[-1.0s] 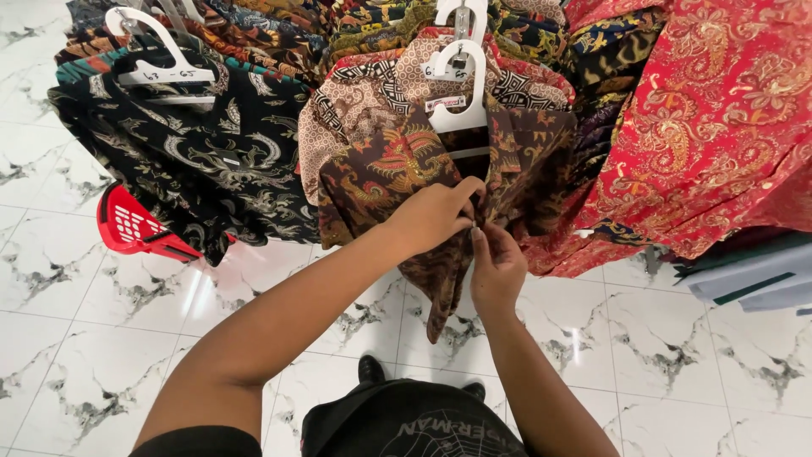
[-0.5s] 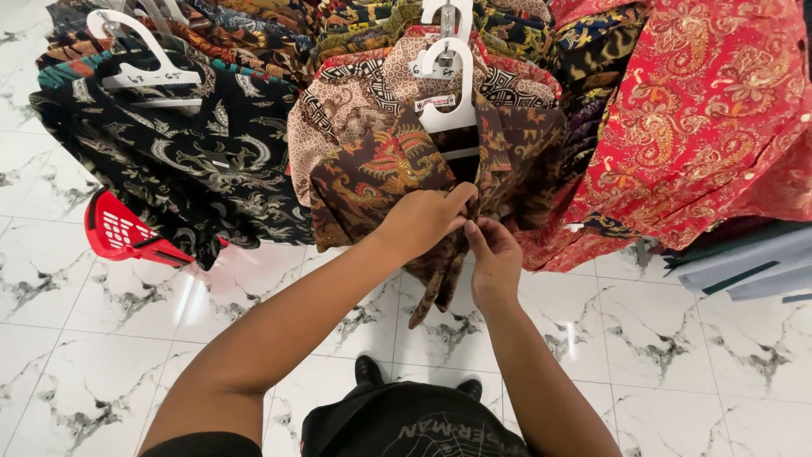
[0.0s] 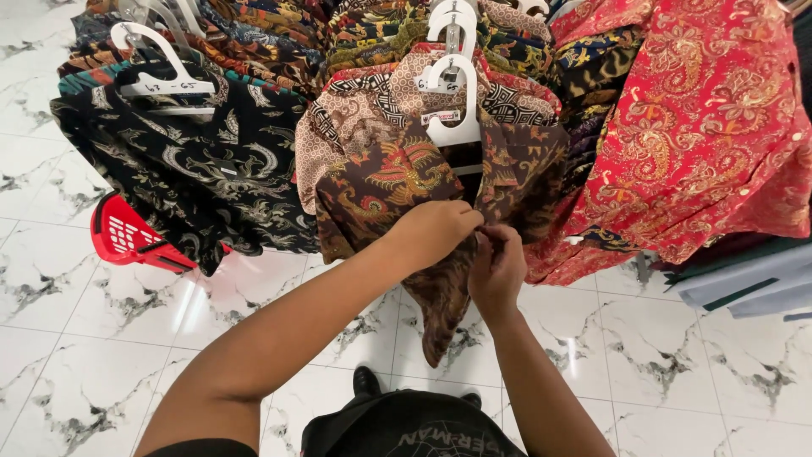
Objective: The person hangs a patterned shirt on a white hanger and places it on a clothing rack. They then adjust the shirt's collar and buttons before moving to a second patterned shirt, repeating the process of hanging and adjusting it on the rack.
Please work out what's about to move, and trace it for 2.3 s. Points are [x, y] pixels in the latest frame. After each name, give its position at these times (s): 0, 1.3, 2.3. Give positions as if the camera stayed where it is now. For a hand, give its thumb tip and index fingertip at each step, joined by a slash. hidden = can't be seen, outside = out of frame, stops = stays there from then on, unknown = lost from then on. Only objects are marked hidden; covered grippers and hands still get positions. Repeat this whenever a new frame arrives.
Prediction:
left hand: [461, 223]/[471, 224] [469, 222]/[474, 215] [443, 236]/[449, 232]
right hand: [482, 233]/[487, 230] [478, 226]/[475, 227] [468, 231]/[461, 238]

